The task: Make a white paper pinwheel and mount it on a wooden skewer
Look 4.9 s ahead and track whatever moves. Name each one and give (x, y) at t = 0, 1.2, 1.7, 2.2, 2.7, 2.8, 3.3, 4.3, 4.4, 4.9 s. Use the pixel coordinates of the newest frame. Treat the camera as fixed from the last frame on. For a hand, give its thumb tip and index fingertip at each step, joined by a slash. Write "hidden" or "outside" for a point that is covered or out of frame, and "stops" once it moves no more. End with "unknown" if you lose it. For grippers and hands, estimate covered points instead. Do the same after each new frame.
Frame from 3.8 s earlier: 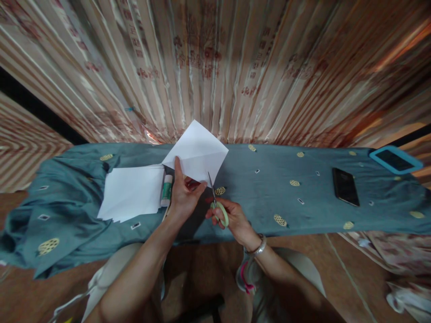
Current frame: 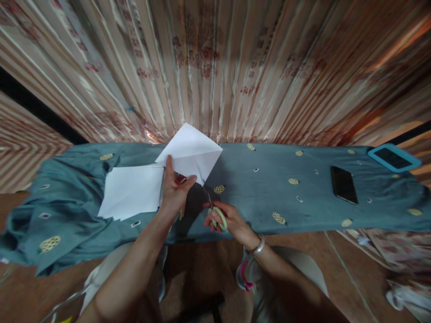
creased white paper square: (190, 153) (216, 172) (194, 158) (198, 161) stops
scissors with pale green handles: (211, 206) (246, 175) (226, 202) (219, 208) stops
left hand: (196, 176)/(169, 155) (219, 189)/(214, 182) (193, 167)/(189, 170) (195, 170)/(193, 178) (197, 171)/(195, 171) (196, 171)/(195, 173) (197, 171)/(195, 173) (206, 182)/(202, 179) stops
right hand: (210, 211)/(204, 209) (229, 183)/(234, 177) (221, 207)/(215, 206) (214, 215)/(211, 215) stops

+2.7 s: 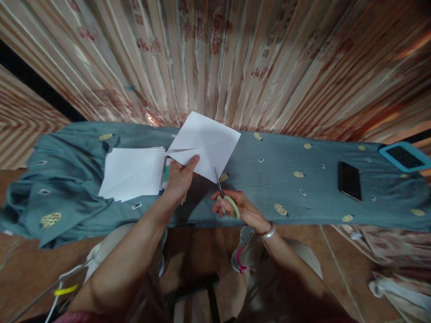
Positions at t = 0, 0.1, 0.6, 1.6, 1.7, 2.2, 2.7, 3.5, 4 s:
left hand: (200, 156)/(198, 156) (200, 156)/(198, 158) (200, 156)/(198, 158) (210, 168)/(205, 165) (210, 169)/(206, 166) (210, 169)/(207, 165) (209, 169)/(206, 164) (208, 168)/(204, 164) (213, 173)/(209, 168)

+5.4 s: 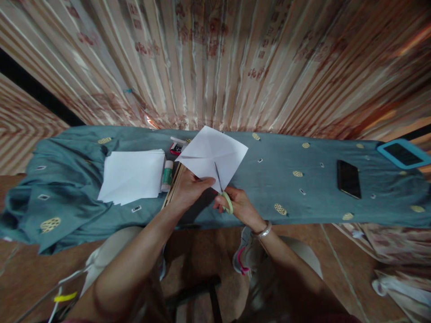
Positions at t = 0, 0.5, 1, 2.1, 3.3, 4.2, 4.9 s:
creased white paper square: (213, 157) (214, 158) (211, 158) (223, 181) (197, 144) (200, 146) (192, 140)
scissors with pale green handles: (223, 192) (224, 191) (223, 191) (255, 169) (219, 198) stops
left hand: (215, 180)/(211, 176) (216, 182)/(211, 176) (216, 182)/(211, 174) (210, 190)/(213, 180) (179, 147)/(184, 140) (183, 149)/(189, 145) (175, 143)/(178, 134)
right hand: (212, 199)/(215, 202) (213, 197)/(218, 203) (212, 199)/(216, 202) (243, 176)/(242, 169) (212, 207)/(208, 203) (211, 207)/(208, 203) (211, 213)/(210, 210)

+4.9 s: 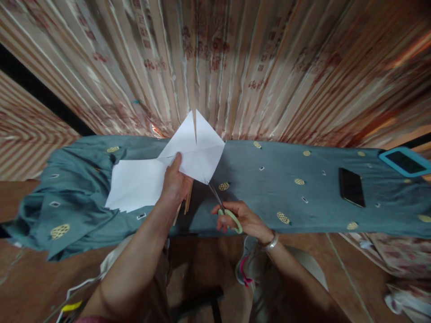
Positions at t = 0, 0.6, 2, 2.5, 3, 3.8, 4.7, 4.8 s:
creased white paper square: (196, 150) (192, 148) (203, 155) (203, 155) (202, 155) (200, 154) (207, 158) (207, 158)
scissors with pale green handles: (222, 207) (220, 208) (219, 203) (219, 203) (219, 202) (218, 201) stops
left hand: (180, 153)/(184, 144) (175, 152)/(180, 143) (186, 158)/(192, 151) (186, 157)/(193, 150) (186, 156)/(192, 149) (183, 156)/(188, 148) (190, 160)/(196, 155) (190, 160)/(196, 155)
right hand: (214, 221)/(213, 218) (215, 216)/(214, 219) (212, 211)/(208, 208) (212, 210)/(208, 208) (212, 210)/(209, 209) (208, 212)/(210, 207) (209, 209)/(210, 205) (209, 209)/(210, 205)

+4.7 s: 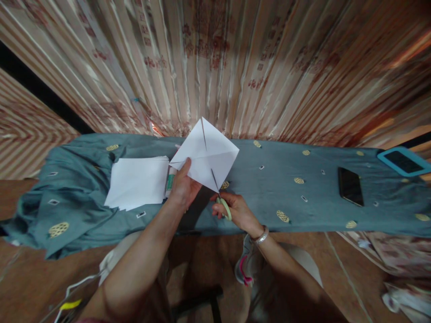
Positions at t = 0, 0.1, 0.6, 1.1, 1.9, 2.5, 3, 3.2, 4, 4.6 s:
creased white paper square: (207, 156) (207, 156) (211, 159) (214, 162) (214, 163) (201, 155) (217, 182) (221, 190) (210, 169) (197, 154)
scissors with pale green handles: (220, 196) (220, 197) (221, 195) (223, 195) (223, 195) (223, 204) (262, 178) (252, 184) (236, 180) (223, 204)
left hand: (190, 159)/(197, 153) (191, 159)/(197, 153) (195, 161)/(201, 157) (197, 164)/(204, 161) (199, 164)/(205, 162) (185, 158)/(192, 151) (202, 174)/(205, 172) (208, 175)/(208, 174) (204, 166)/(206, 158) (185, 153)/(186, 146)
right hand: (210, 207)/(210, 203) (210, 206)/(210, 203) (211, 204)/(212, 203) (212, 202)/(213, 205) (212, 201)/(213, 206) (218, 213)/(218, 213) (251, 187)/(250, 180) (238, 194)/(240, 187) (222, 186)/(229, 188) (220, 211)/(211, 211)

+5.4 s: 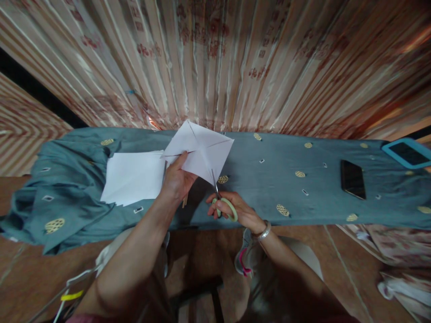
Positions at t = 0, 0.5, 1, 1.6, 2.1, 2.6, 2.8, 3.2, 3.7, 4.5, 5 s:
creased white paper square: (200, 151) (198, 150) (196, 149) (204, 153) (204, 152) (203, 152) (206, 154) (208, 155) (207, 155) (209, 157) (211, 158)
left hand: (187, 151)/(189, 143) (186, 151)/(186, 142) (184, 151)/(185, 141) (195, 156)/(198, 151) (191, 154)/(195, 147) (191, 154)/(194, 148) (197, 156)/(200, 153) (200, 159)/(203, 157) (200, 159)/(203, 157) (203, 166)/(204, 153) (204, 168)/(203, 159)
right hand: (213, 202)/(208, 205) (210, 205)/(209, 207) (207, 206)/(209, 206) (213, 202)/(210, 204) (210, 201)/(209, 204) (209, 202)/(209, 204) (211, 200)/(210, 203) (211, 200)/(212, 202) (210, 200)/(212, 203) (213, 200)/(212, 198) (214, 199)/(216, 199)

